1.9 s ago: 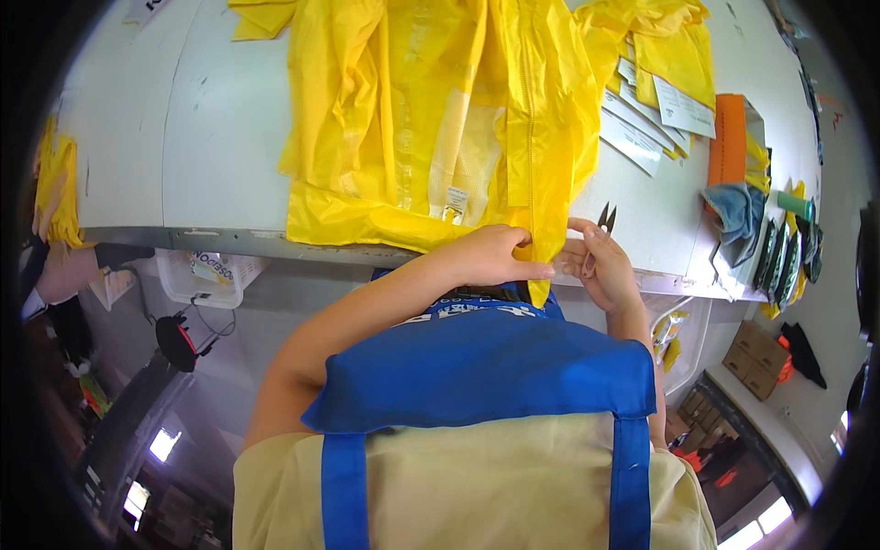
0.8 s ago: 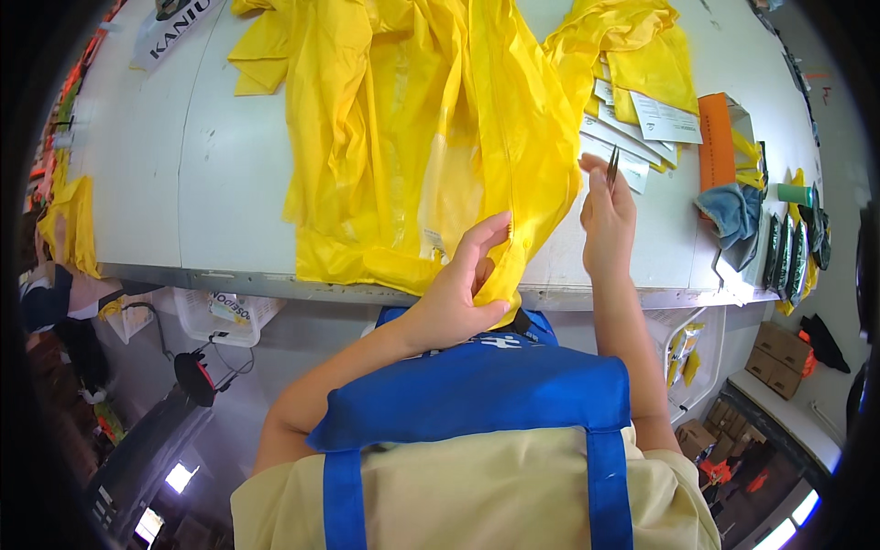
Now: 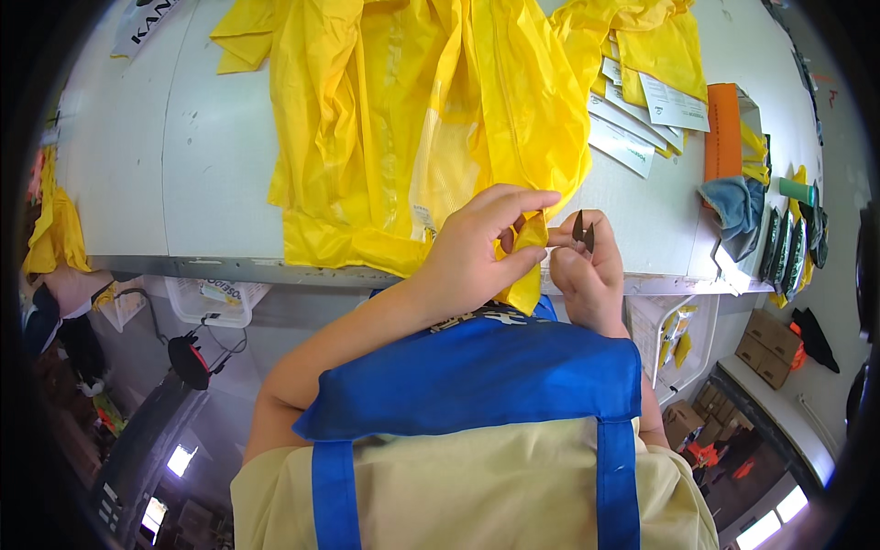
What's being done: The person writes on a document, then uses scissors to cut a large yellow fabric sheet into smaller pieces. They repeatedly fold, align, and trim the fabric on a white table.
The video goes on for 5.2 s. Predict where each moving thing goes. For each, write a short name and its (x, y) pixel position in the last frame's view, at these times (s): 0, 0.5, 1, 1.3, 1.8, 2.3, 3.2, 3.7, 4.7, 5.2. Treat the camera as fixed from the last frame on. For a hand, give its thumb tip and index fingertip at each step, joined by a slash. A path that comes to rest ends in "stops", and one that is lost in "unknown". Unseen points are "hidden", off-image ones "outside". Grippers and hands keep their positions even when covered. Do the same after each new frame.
yellow rain jacket: (426, 131) (424, 136) (422, 139) (418, 136) (403, 104) (404, 81) (401, 70) (398, 130) (347, 112) (390, 120)
thread snips scissors: (583, 243) (570, 249) (582, 224) (583, 221) (589, 14) (448, 37) (541, 26) (637, 116) (469, 137) (543, 158)
left hand: (538, 256)/(556, 209) (533, 258)/(550, 207) (541, 258)/(545, 196) (540, 264)/(548, 206) (515, 298)/(541, 269) (375, 153)/(363, 109) (325, 109)/(304, 64) (349, 254)/(325, 225) (313, 177)/(335, 142) (392, 275)/(401, 235)
right hand: (563, 255)/(565, 230) (564, 260)/(580, 234) (545, 253)/(561, 224) (553, 247)/(556, 222) (575, 24)/(565, 23) (413, 50)/(420, 35) (533, 40)/(524, 26) (622, 114)/(606, 110) (432, 137)/(409, 121) (508, 194)/(480, 153)

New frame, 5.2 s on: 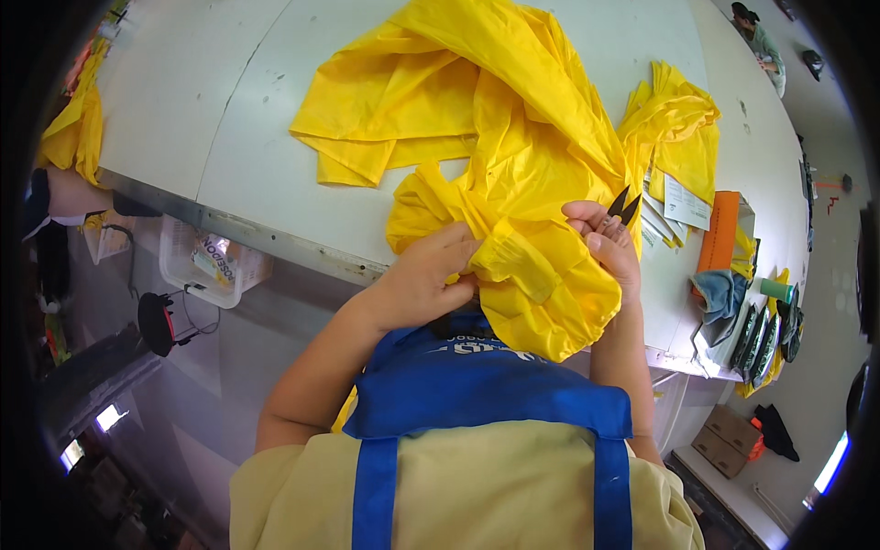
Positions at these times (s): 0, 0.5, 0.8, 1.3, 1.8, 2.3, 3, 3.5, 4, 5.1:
yellow rain jacket: (516, 158) (510, 168) (507, 171) (508, 170) (518, 157) (505, 162) (494, 159) (465, 149) (456, 144) (445, 145)
thread snips scissors: (615, 220) (603, 245) (561, 260) (551, 261) (565, 243) (640, 149) (609, 154) (628, 142) (660, 103) (533, 158)
left hand: (472, 282)/(494, 250) (480, 265)/(500, 265) (489, 267)/(503, 270) (493, 268)/(511, 262) (503, 284)/(500, 246) (200, 133)/(186, 106) (528, 81)/(515, 80) (250, 67)/(252, 64) (453, 186)/(463, 174) (421, 164)/(436, 139)
right hand: (588, 239)/(568, 205) (591, 263)/(594, 222) (554, 279)/(558, 240) (554, 282)/(557, 246) (533, 275)/(540, 238) (623, 146)/(621, 143) (635, 134)/(578, 125) (661, 126)/(604, 111) (646, 95)/(649, 98) (519, 167)/(508, 143)

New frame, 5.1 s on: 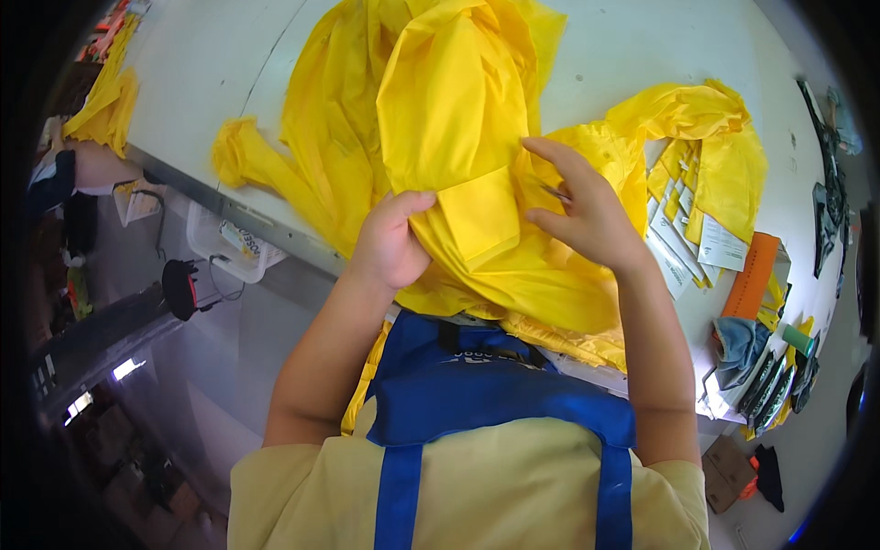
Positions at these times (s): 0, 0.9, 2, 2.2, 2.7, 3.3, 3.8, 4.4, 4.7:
yellow rain jacket: (461, 172) (449, 190) (440, 213) (436, 217) (437, 215) (438, 207) (441, 205) (454, 178) (427, 180)
thread snips scissors: (558, 195) (569, 302) (528, 289) (523, 293) (533, 286) (620, 191) (591, 211) (640, 101) (491, 312)
left hand: (431, 194)/(453, 163) (480, 285)/(457, 200) (483, 305)/(463, 205) (484, 306)/(463, 210) (487, 306)/(466, 209) (464, 298)/(455, 214) (391, 277)/(411, 231) (406, 265)/(363, 205) (442, 143)/(405, 99)
right hand: (541, 203)/(532, 175) (566, 305)/(551, 281) (524, 308)/(534, 276) (524, 311)/(533, 283) (530, 306)/(539, 277) (581, 206)/(604, 206) (559, 222)/(585, 193) (621, 92)/(615, 85) (502, 295)/(484, 296)

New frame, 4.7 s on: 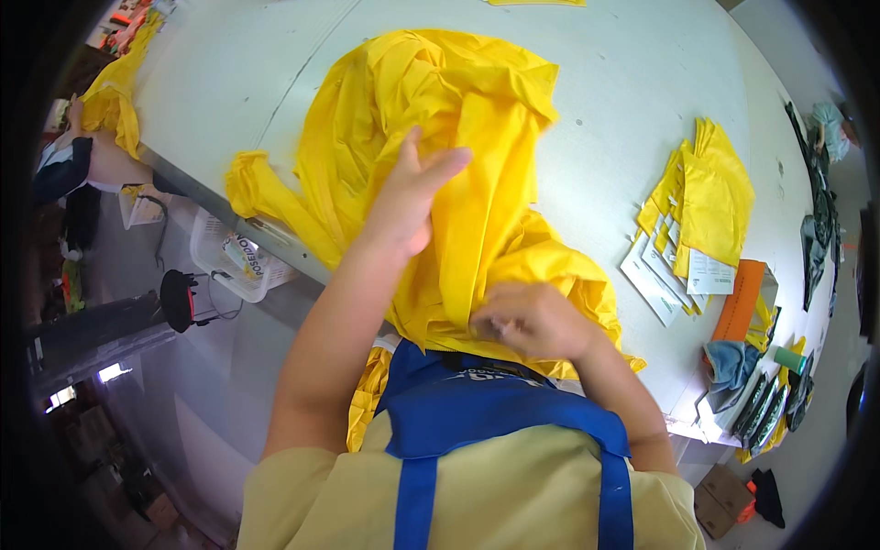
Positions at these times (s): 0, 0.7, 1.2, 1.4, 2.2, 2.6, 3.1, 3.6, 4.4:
yellow rain jacket: (447, 206) (475, 203) (454, 226) (451, 227) (461, 232) (469, 232) (482, 231) (474, 229) (473, 231)
thread snips scissors: (498, 327) (657, 257) (602, 305) (604, 281) (610, 313) (625, 280) (622, 352) (617, 306) (670, 295)
left hand: (464, 174)/(429, 134) (496, 255)/(507, 228) (485, 281)/(506, 242) (476, 278)/(493, 233) (515, 291)/(528, 260) (556, 292)/(563, 267) (554, 273)/(559, 257) (546, 264)/(550, 258) (546, 271)/(559, 256)
right hand: (508, 312)/(492, 313) (614, 258)/(623, 232) (564, 310)/(579, 286) (576, 291)/(578, 274) (607, 291)/(592, 273) (614, 272)/(609, 280) (587, 299)/(605, 300) (591, 317)/(628, 291) (652, 302)/(659, 274)

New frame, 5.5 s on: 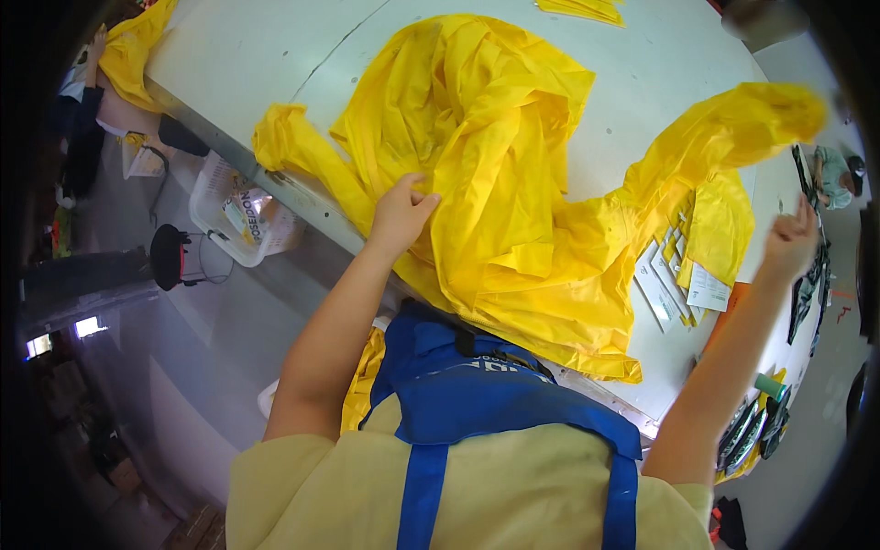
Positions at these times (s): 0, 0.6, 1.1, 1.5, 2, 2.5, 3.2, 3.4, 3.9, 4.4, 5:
yellow rain jacket: (488, 199) (478, 200) (469, 204) (469, 216) (453, 221) (457, 224) (489, 221) (525, 222) (542, 225) (517, 211) (513, 203)
thread snips scissors: (804, 213) (676, 234) (540, 228) (457, 317) (504, 203) (519, 200) (736, 198) (772, 201) (679, 210) (598, 219) (576, 232)
left hand: (434, 197)/(421, 182) (383, 164)/(364, 148) (488, 288)/(483, 273) (420, 163)/(420, 149) (383, 176)/(392, 147) (420, 249)/(423, 214) (355, 228)/(352, 210) (347, 220)/(345, 207) (491, 210)/(492, 204) (510, 249)/(519, 242) (501, 249)/(503, 247)
right hand: (799, 202)/(788, 184) (650, 234)/(647, 231) (510, 235)/(515, 206) (466, 320)/(443, 286) (467, 215)/(479, 213) (481, 211)/(492, 211) (650, 169)/(644, 162) (753, 196)/(743, 182) (647, 207)/(654, 185) (559, 242)/(565, 214) (548, 254)/(540, 204)

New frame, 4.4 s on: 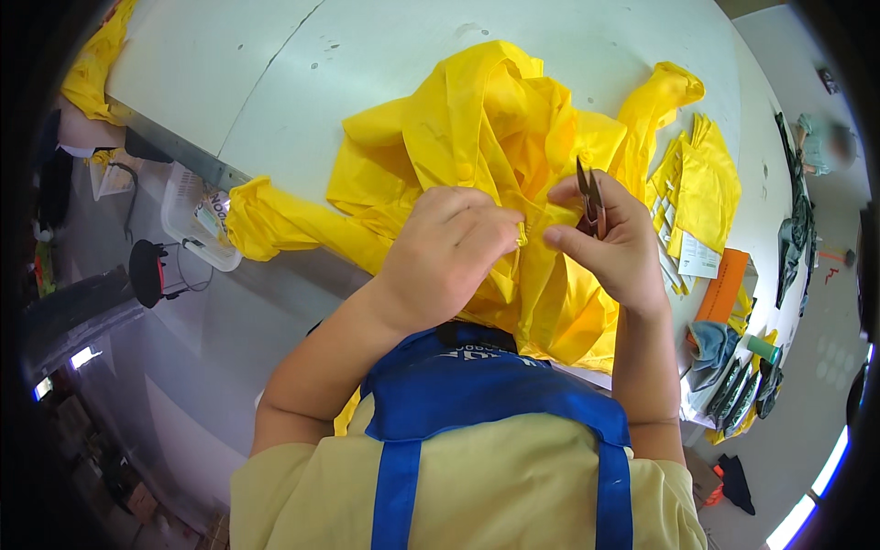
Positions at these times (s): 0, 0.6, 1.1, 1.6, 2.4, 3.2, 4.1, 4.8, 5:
yellow rain jacket: (502, 199) (497, 192) (491, 203) (496, 203) (501, 199) (464, 210) (401, 214) (517, 197) (491, 196)
thread snips scissors: (593, 203) (569, 221) (563, 232) (546, 241) (591, 220) hidden (691, 134) hidden hidden
left hand: (497, 242)/(506, 236) (487, 244)/(489, 244) (501, 305)/(497, 295) (499, 253)/(495, 248) (509, 310)/(508, 297) (351, 117)/(385, 98) (233, 269)/(254, 235) (325, 182)/(272, 130) (373, 182)/(347, 134)
right hand: (550, 231)/(555, 199) (539, 246)/(527, 191) (548, 270)/(529, 239) (523, 277)/(541, 257) (548, 242)/(566, 245) (584, 149)/(569, 159) (664, 145)/(651, 116) (743, 307)/(748, 256) (738, 296)/(738, 256)

